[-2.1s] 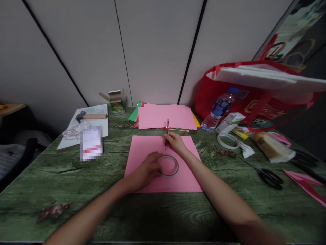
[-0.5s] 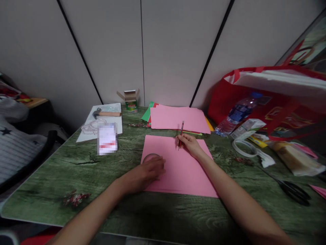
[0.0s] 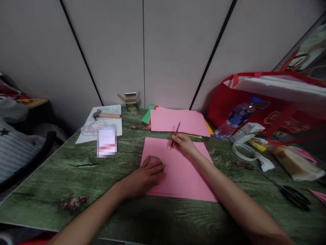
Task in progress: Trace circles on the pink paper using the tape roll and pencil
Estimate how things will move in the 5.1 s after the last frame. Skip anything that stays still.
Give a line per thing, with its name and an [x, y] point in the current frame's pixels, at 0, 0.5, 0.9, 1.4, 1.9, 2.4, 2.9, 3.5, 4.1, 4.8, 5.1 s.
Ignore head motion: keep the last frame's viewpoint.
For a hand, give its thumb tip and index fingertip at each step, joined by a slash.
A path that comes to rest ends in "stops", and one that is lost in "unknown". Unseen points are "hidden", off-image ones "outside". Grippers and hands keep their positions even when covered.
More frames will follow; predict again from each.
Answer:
red pencil: [175, 135] [153, 137] [151, 137] [147, 143] [148, 142] [155, 140] [155, 140] [169, 145] [172, 146] [177, 151] [178, 151]
left hand: [157, 181]/[168, 179] [159, 183]/[167, 180] [162, 189]/[168, 177] [161, 190]/[168, 175] [161, 190]/[168, 176] [161, 190]/[168, 176] [161, 190]/[168, 177] [161, 190]/[169, 178] [158, 177]/[169, 176] [161, 178]/[167, 178] [159, 178]/[160, 181]
right hand: [171, 136]/[172, 141] [148, 139]/[148, 144] [147, 143]/[144, 144] [144, 149]/[141, 148] [145, 147]/[143, 147] [152, 145]/[150, 144] [151, 144]/[151, 145] [160, 149]/[161, 151] [163, 150]/[163, 153] [168, 152]/[167, 156] [169, 153]/[168, 157]

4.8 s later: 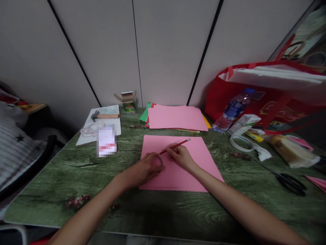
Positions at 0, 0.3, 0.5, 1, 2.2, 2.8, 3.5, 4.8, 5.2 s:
red pencil: [175, 146] [176, 147] [177, 147] [179, 149] [182, 162] [186, 182] [173, 192] [144, 206] [138, 189]
left hand: [160, 174]/[166, 173] [158, 173]/[160, 177] [153, 172]/[165, 163] [154, 173]/[162, 164] [153, 173]/[162, 163] [152, 173]/[162, 165] [150, 173]/[161, 165] [150, 157]/[158, 154] [146, 157]/[157, 153]
right hand: [166, 148]/[166, 152] [167, 149]/[167, 153] [167, 150]/[167, 153] [169, 151]/[170, 153] [171, 164]/[167, 166] [172, 177]/[168, 175] [162, 187]/[158, 186] [136, 194]/[138, 186] [135, 183]/[138, 181]

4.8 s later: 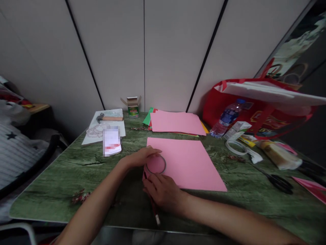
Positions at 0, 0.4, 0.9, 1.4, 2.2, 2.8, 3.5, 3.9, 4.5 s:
white tape roll: [156, 165] [156, 164] [156, 164] [156, 165] [142, 141] [142, 141] [140, 141] [141, 142] [154, 154]
red pencil: [152, 199] [144, 185] [144, 183] [179, 180] [181, 177] [185, 176] [207, 138] [225, 88] [175, 128]
pink paper sheet: [180, 162] [180, 162] [180, 162] [180, 162] [179, 160] [180, 156] [181, 135] [192, 88] [176, 119]
left hand: [154, 156]/[162, 154] [151, 157]/[161, 152] [151, 157]/[161, 152] [155, 158]/[159, 153] [148, 141]/[146, 140] [148, 141]/[145, 140] [147, 141]/[144, 140] [148, 141]/[145, 141] [150, 145]/[150, 144]
right hand: [144, 188]/[145, 182] [141, 179]/[144, 178] [143, 178]/[142, 177] [172, 188]/[170, 177] [173, 179]/[172, 178] [176, 171]/[176, 176] [199, 134]/[197, 136] [213, 86]/[208, 88] [172, 127]/[171, 129]

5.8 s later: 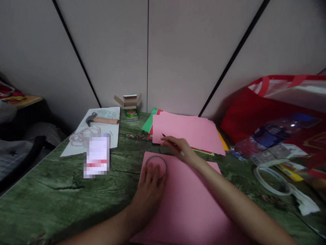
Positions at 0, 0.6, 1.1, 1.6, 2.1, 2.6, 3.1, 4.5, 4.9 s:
red pencil: [173, 144] [164, 138] [156, 137] [142, 146] [143, 146] [153, 139] [163, 141] [182, 157] [188, 168]
right hand: [165, 144]/[159, 141] [155, 140]/[153, 142] [149, 147]/[149, 142] [141, 156]/[137, 153] [142, 156]/[138, 154] [149, 149]/[147, 147] [157, 149]/[155, 145] [172, 159]/[172, 159] [175, 167]/[173, 165]

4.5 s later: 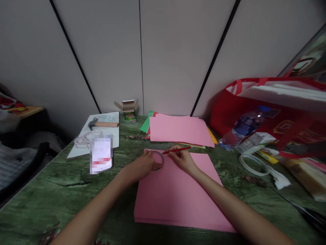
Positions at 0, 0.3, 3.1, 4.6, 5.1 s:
white tape roll: hidden [155, 161] [155, 161] [164, 146] [179, 162]
red pencil: [177, 150] [182, 157] [157, 200] [195, 178] [207, 160]
right hand: [168, 152]/[168, 153] [171, 158]/[169, 157] [159, 193]/[152, 184] [189, 177]/[182, 165] [200, 158]/[194, 148]

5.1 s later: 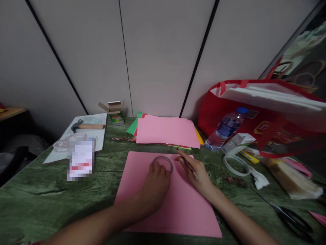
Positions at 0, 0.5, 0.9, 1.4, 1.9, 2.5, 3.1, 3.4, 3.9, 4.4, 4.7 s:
red pencil: [187, 164] [175, 138] [168, 140] [169, 139] [167, 140] [161, 142] [160, 142] [161, 141] [166, 140] [173, 142] [178, 144]
left hand: [161, 182]/[165, 174] [160, 180]/[163, 174] [168, 176]/[172, 167] [165, 176]/[170, 167] [165, 177]/[171, 167] [166, 176]/[171, 163] [169, 177]/[172, 163] [167, 178]/[173, 162] [167, 179]/[172, 163] stops
right hand: [181, 161]/[175, 151] [166, 139]/[164, 143] [160, 142]/[160, 146] [160, 140]/[160, 146] [160, 143]/[162, 141] [158, 145]/[156, 145] [158, 145]/[156, 144] [158, 145]/[156, 144] [161, 143]/[160, 143] [167, 145]/[168, 147] [171, 147]/[171, 149]

